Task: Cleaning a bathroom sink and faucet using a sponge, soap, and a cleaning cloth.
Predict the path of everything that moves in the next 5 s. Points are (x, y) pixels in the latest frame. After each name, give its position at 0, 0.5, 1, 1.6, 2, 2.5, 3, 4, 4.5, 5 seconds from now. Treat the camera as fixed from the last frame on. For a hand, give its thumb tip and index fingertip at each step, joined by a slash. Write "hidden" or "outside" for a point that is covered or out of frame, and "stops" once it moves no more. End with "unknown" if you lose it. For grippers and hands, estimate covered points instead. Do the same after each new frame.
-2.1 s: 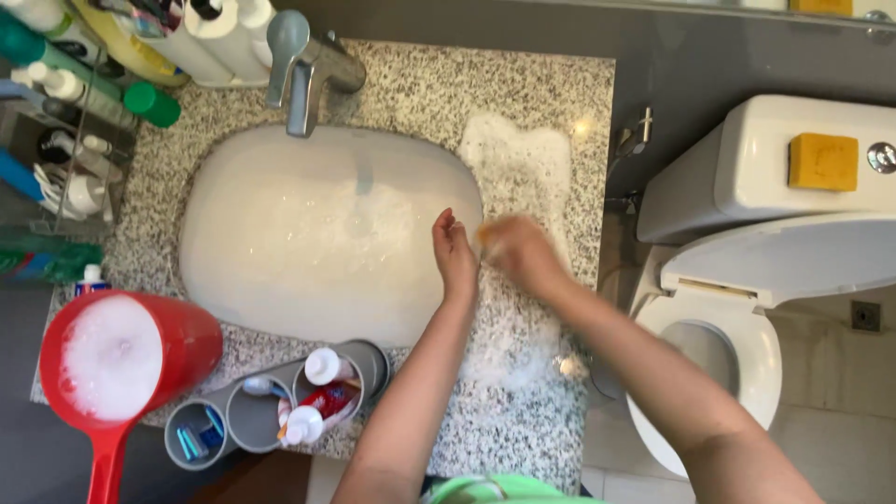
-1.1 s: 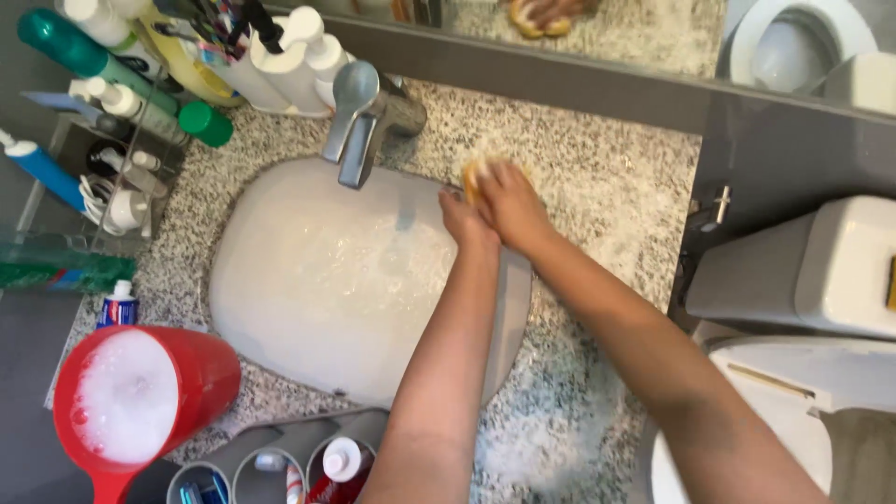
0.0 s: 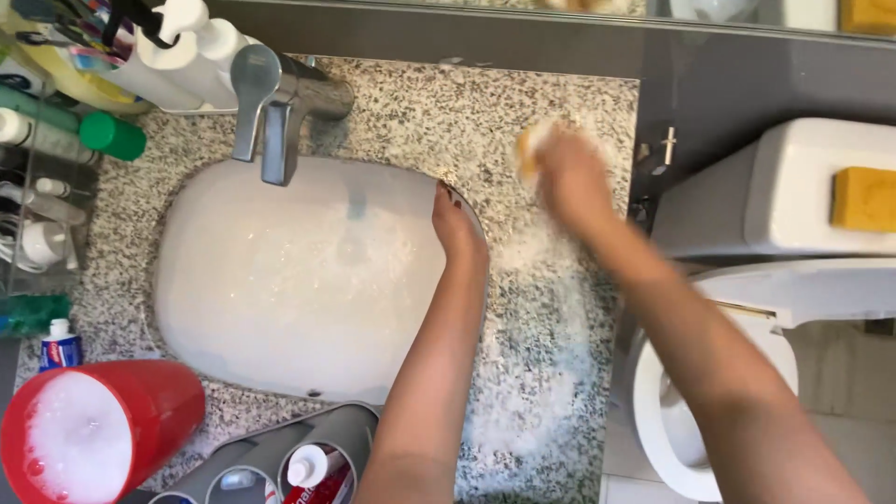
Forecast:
yellow sponge: (538, 148) (492, 230) (590, 162) (502, 306) (504, 273) (476, 77) (337, 88) (326, 115) (282, 72) (256, 98)
left hand: (439, 193)/(441, 181) (440, 238)/(447, 224) (473, 255)/(474, 240) (470, 285)/(462, 258) (455, 277)/(454, 265) (299, 157)/(306, 155) (279, 97)/(329, 103) (292, 101)/(335, 109) (346, 135)/(304, 76) (350, 120)/(336, 84)
right hand: (541, 172)/(533, 164) (502, 237)/(496, 235) (593, 191)/(584, 168) (502, 321)/(504, 297) (509, 284)/(508, 271) (458, 100)/(460, 76) (341, 125)/(349, 101) (322, 135)/(324, 108) (306, 129)/(291, 96) (251, 142)/(246, 113)

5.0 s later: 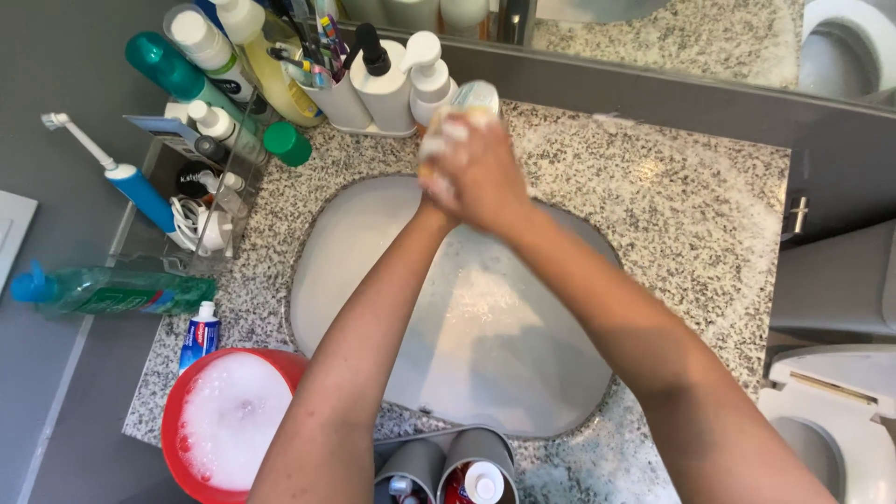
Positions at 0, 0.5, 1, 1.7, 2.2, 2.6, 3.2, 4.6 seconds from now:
yellow sponge: (442, 140) (502, 94) (508, 103) (487, 163) (484, 171) (705, 186) (676, 325) outside
left hand: (487, 164)/(486, 132) (480, 164)/(452, 109) (479, 164)/(456, 110) (479, 160)/(452, 109) (477, 155)/(447, 116) (501, 224)/(461, 177) (632, 357)/(619, 344) outside
right hand: (427, 177)/(430, 152) (518, 98)/(506, 90) (504, 127)/(502, 100) (492, 141)/(468, 131) (477, 183)/(465, 182) (672, 207)/(698, 204) (669, 350)/(657, 332) outside

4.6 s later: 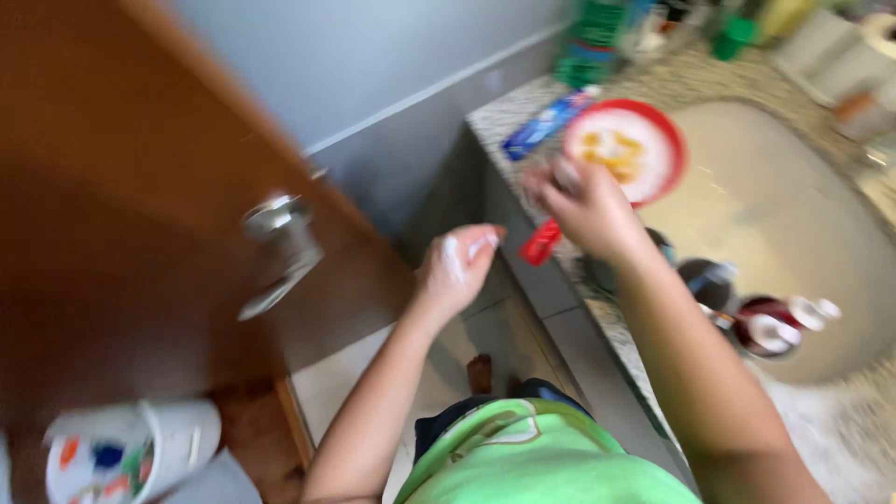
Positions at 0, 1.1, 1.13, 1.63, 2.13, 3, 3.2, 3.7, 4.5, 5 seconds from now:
white plastic bucket: (129, 451) (129, 451) (129, 451) (129, 451) (123, 454) (233, 455) stops
white plastic bag: hidden (112, 427) (112, 427) (112, 427) (112, 427) (239, 409) (215, 463) (224, 493) (240, 410) (240, 410)
clear spray bottle with orange trigger: hidden (131, 485) (131, 485) (131, 485) (131, 485) (131, 485) (131, 485) (131, 485) (241, 499) outside
green bottle with white cap: (133, 465) (133, 465) (133, 465) (133, 465) (133, 465) (133, 465) (133, 465) (133, 465) (226, 484) (255, 474)
left hand: (493, 243)/(498, 234) outside outside outside (156, 469)/(158, 461) (246, 470)/(240, 469) (220, 480)/(212, 489) (221, 502)/outside (229, 492)/(235, 499) outside
right hand: (535, 187)/(532, 185) (256, 468)/(260, 471) (246, 475)/(251, 477) (188, 468)/(185, 462) (179, 466)/(176, 455) (238, 421)/(250, 416) (250, 470)/(244, 470) outside (222, 483)/(214, 478) (253, 466)/(245, 475)

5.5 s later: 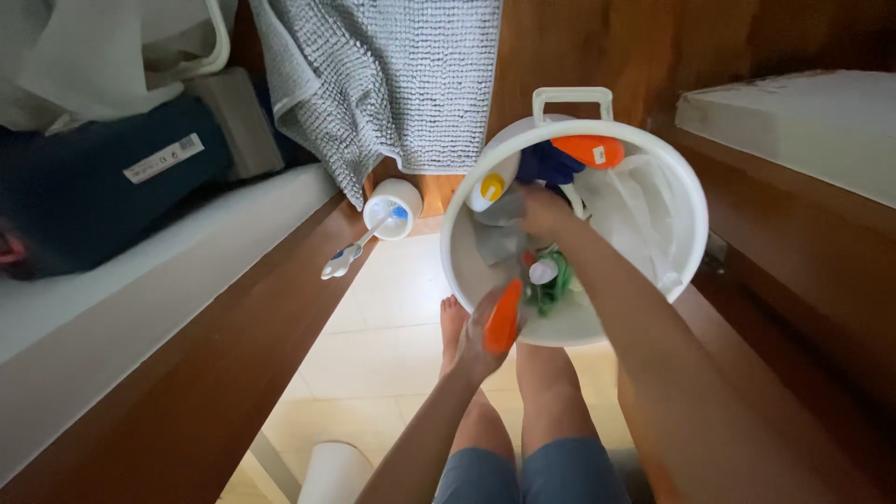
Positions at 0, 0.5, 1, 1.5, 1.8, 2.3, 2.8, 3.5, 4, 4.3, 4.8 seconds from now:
clear spray bottle with orange trigger: (508, 297) (487, 306) (566, 243) (507, 187) (511, 172) (511, 172) (511, 172) (511, 172) hidden hidden hidden
pale grey crumpled bag: (501, 227) (543, 235) (610, 226) (573, 197) (573, 197) (573, 197) (573, 197) (573, 197) hidden hidden hidden
lime green cleaning cloth: hidden hidden (496, 248) (492, 260) (489, 267) (485, 279) outside outside outside outside outside
left hand: (521, 318)/(510, 286) (502, 326)/(497, 301) (567, 280)/(564, 248) (505, 215)/(485, 201) (492, 264)/(482, 238) (474, 329)/(467, 290) outside outside outside outside outside
right hand: (516, 218)/(511, 192) (559, 264)/(560, 261) (634, 248)/(634, 244) (495, 265)/(498, 242) (482, 254)/(484, 231) (503, 312)/(491, 294) outside outside outside outside outside

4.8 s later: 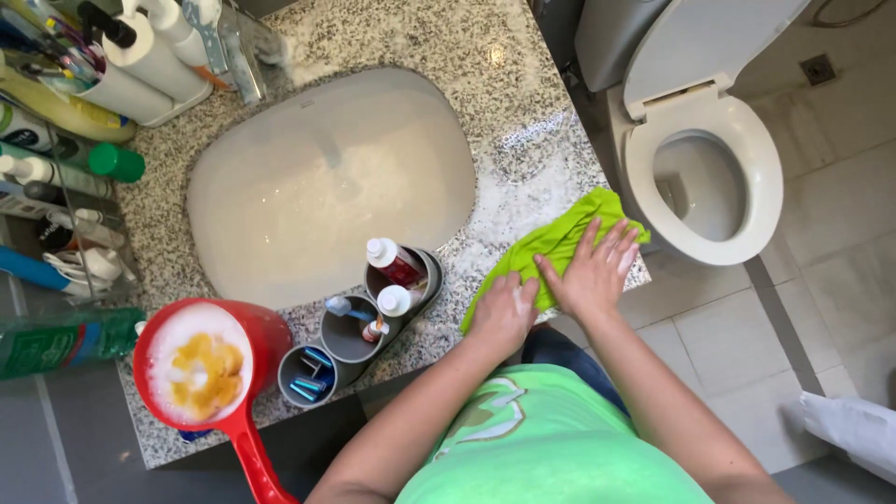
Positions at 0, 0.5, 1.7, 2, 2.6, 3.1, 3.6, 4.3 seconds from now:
lime green cleaning cloth: (553, 252) (514, 150) (313, 15) (278, 105) (299, 142) (284, 129) (310, 144) (284, 124)
chrome faucet lever: (217, 45) (217, 45) (200, 1) (206, 14) (202, 12) outside stops
left hand: (533, 313)/(528, 290) (512, 195)/(506, 176) (255, 91)/(228, 12) (236, 75)/outside (241, 53)/(194, 15) (283, 122)/(305, 121) (299, 123)/(294, 124) (280, 127)/(297, 126)
right hand: (535, 260)/(599, 219) (507, 154)/(560, 99) (330, 76)/(315, 37) (303, 135)/(284, 118) (288, 129)/(287, 130) (275, 123)/(274, 124) (310, 120)/(313, 129) (263, 119)/(271, 114)

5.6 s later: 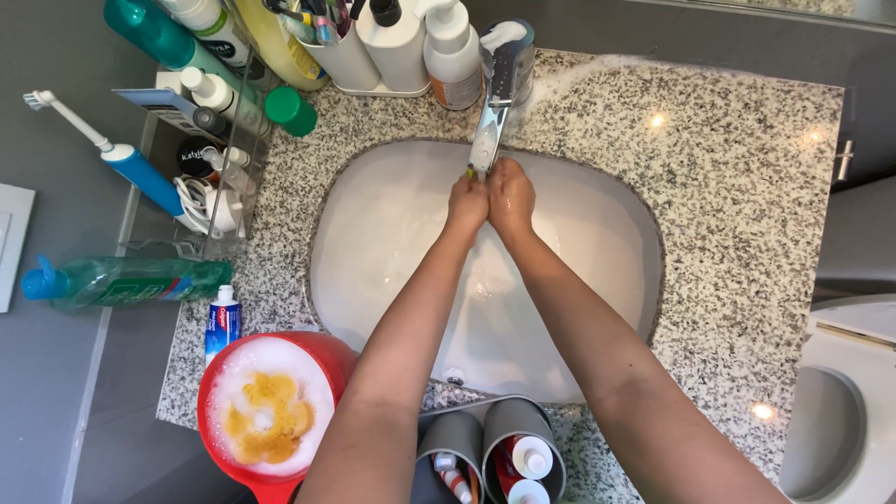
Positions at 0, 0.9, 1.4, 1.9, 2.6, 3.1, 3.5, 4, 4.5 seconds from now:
lime green cleaning cloth: (473, 174) (464, 185) (479, 229) (625, 257) (731, 329) (823, 130) (698, 91) (545, 67) (563, 105)
left hand: (481, 179)/(485, 176) (452, 175)/(465, 175) (471, 183)/(483, 191) (590, 247)/(603, 196) (696, 239)/(705, 208) (653, 200)/(654, 180) (538, 165)/(541, 159) (504, 164)/(508, 156) (487, 160)/(492, 150)
right hand: (496, 169)/(498, 173) (456, 181)/(465, 170) (492, 168)/(484, 182) (678, 267)/(680, 254) (665, 321)/(717, 288) (768, 102)/(849, 94) (609, 77)/(670, 57) (546, 42)/(522, 23) (536, 123)/(539, 87)

